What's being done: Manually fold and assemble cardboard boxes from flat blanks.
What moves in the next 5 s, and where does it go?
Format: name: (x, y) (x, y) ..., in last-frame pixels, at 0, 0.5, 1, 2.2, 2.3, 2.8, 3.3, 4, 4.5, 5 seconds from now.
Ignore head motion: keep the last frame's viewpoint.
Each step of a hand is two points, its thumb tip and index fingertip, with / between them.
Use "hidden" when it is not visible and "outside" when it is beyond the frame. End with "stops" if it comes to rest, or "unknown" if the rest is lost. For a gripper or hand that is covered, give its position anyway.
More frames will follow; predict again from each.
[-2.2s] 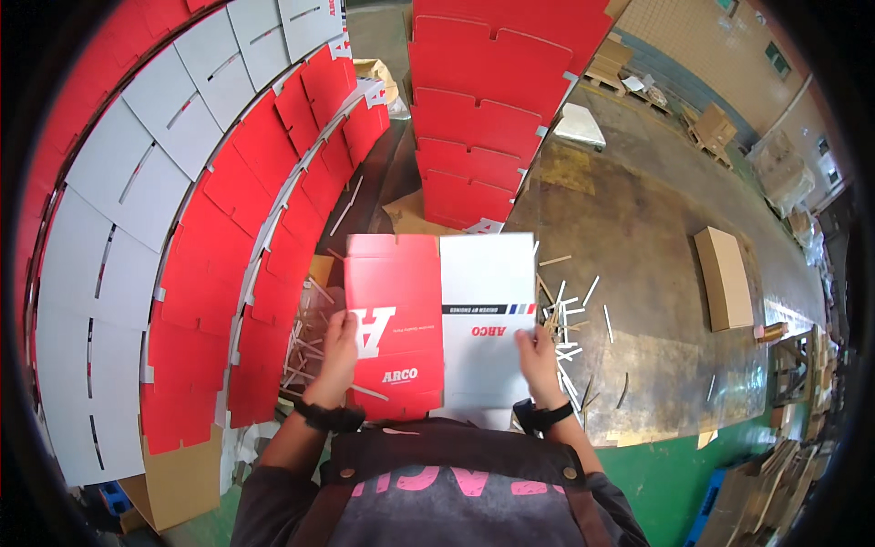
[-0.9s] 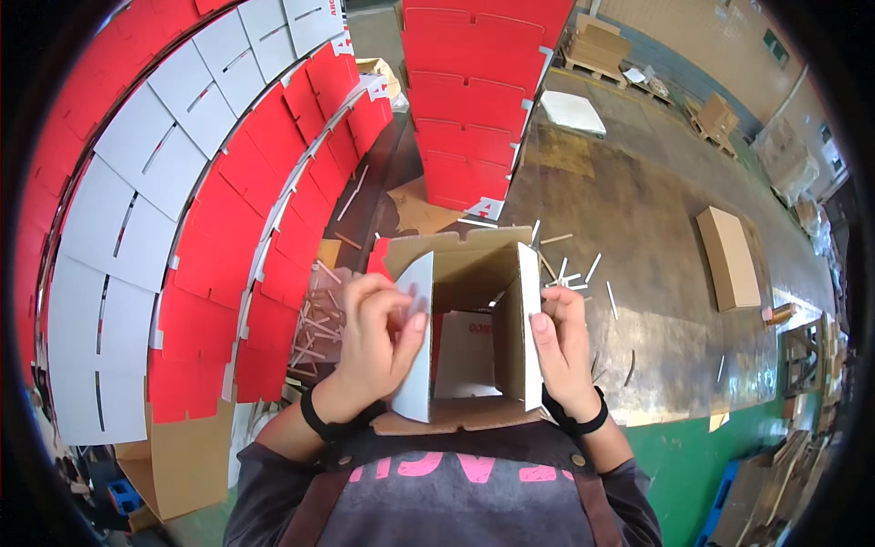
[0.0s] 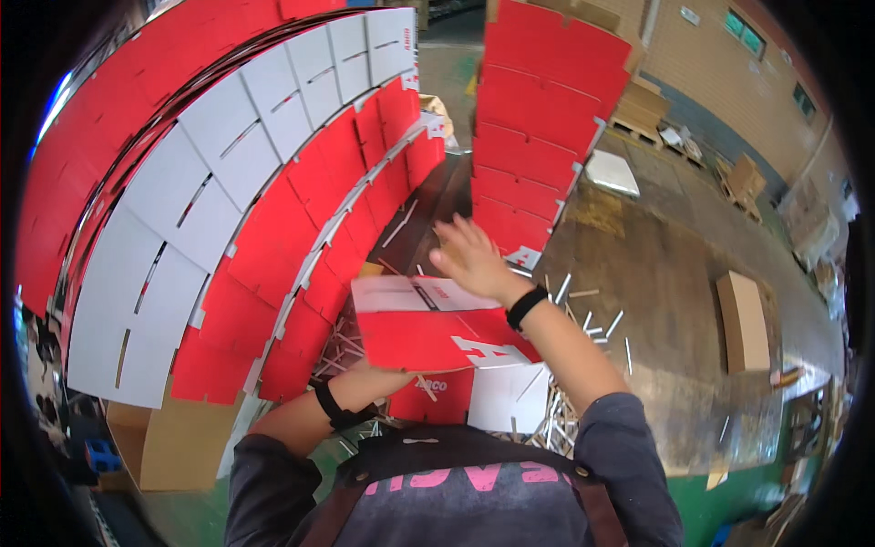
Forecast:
red and white cardboard box: (437, 325) (458, 310) (468, 324) (498, 366) (498, 362) (502, 371) (498, 376) (511, 372) (503, 373) (479, 347)
left hand: (425, 361)/(436, 342) (467, 312)/(468, 256) (433, 352)/(447, 329) (484, 413)/(483, 387) (491, 405)/(487, 379) (500, 430)/(533, 417) (495, 427)/(521, 429) (472, 395)/(483, 363) (477, 357)/(483, 343) (434, 386)/(425, 329)
right hand: (433, 259)/(442, 228) (459, 329)/(486, 286) (534, 311)/(539, 296) (502, 424)/(499, 401) (489, 425)/(494, 403) (530, 295)/(528, 261) (507, 373)/(495, 338) (551, 398)/(551, 378) (546, 383)/(548, 374) (539, 415)/(536, 368)

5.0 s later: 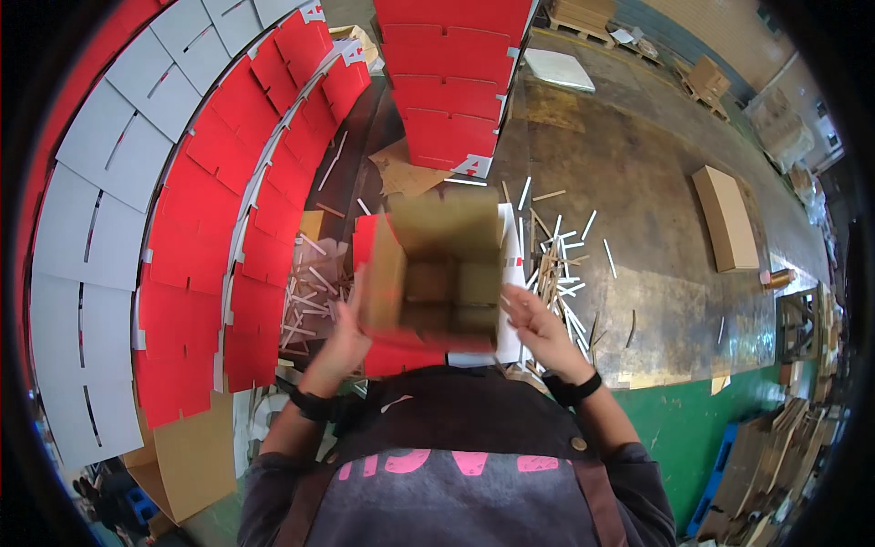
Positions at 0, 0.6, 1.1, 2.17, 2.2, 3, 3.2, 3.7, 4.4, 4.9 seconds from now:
red and white cardboard box: (437, 276) (462, 293) (456, 294) (459, 278) (460, 276) hidden outside hidden hidden hidden
red and white cardboard box: (410, 356) (410, 356) (410, 356) (410, 356) (410, 356) (410, 356) (410, 356) (438, 282) (454, 232) (457, 238)
left hand: (394, 334)/(373, 270) (382, 307)/(385, 303) (379, 305)/(385, 305) (397, 280)/(388, 268) (389, 273)/(380, 264) outside outside (365, 267)/(366, 268) (410, 252)/(420, 204) (399, 326)/(409, 305)
right hand: (522, 339)/(508, 288) (539, 304)/(524, 297) (569, 309)/(564, 285) (525, 369)/(532, 359) (526, 368)/(535, 358) unknown

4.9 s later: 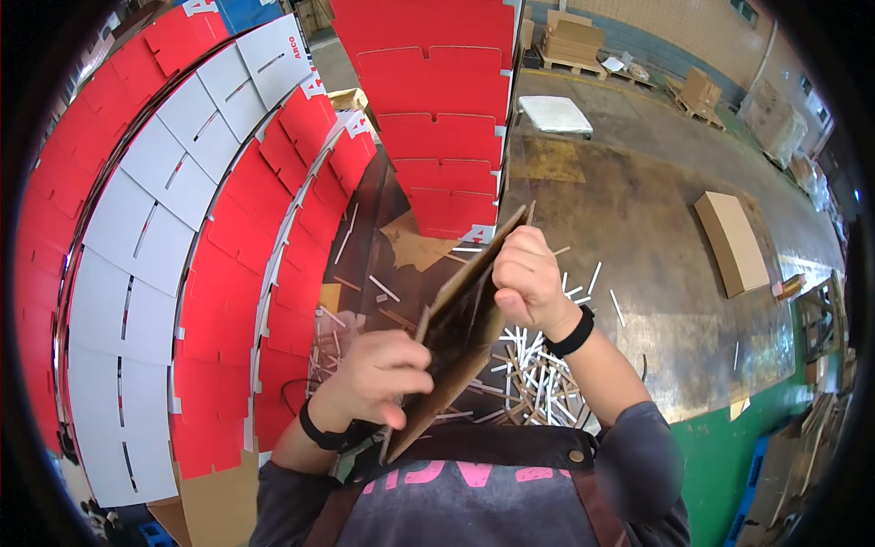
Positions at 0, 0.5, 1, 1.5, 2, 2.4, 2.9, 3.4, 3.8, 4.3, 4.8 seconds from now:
red and white cardboard box: (458, 328) (451, 381) (451, 385) (448, 378) (446, 382) (446, 398) (448, 392) (451, 379) (453, 375) (436, 332) (446, 372)
left hand: (410, 407)/(421, 383) (393, 346)/(379, 329) (409, 452)/(423, 414) (463, 428)/(443, 399) (461, 439)/(479, 421) (460, 443)/(479, 435) (464, 443)/(477, 431) (413, 413)/(413, 400) (422, 363)/(413, 338) (323, 376)/(363, 333) (381, 379)/(393, 366)
right hand: (485, 300)/(509, 287) (483, 400)/(489, 365) (511, 420)/(502, 384) (458, 422)/(471, 381) (455, 306)/(442, 264) (466, 374)/(448, 334) (464, 392)/(439, 359) (515, 400)/(506, 395) (505, 372)/(517, 350) (574, 352)/(539, 334) (535, 370)/(515, 356)

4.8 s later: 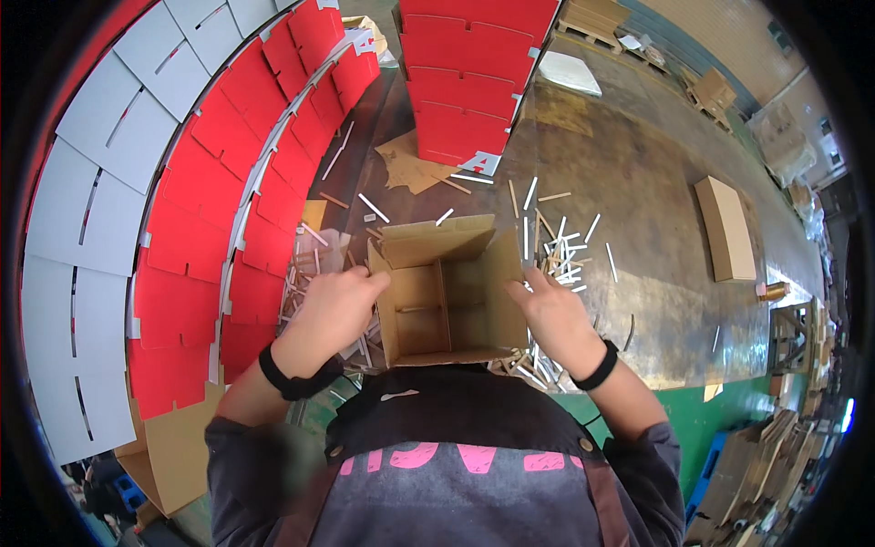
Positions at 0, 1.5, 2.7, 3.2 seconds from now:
stack of nested red boxes: (469, 82) (469, 82) outside (131, 198)

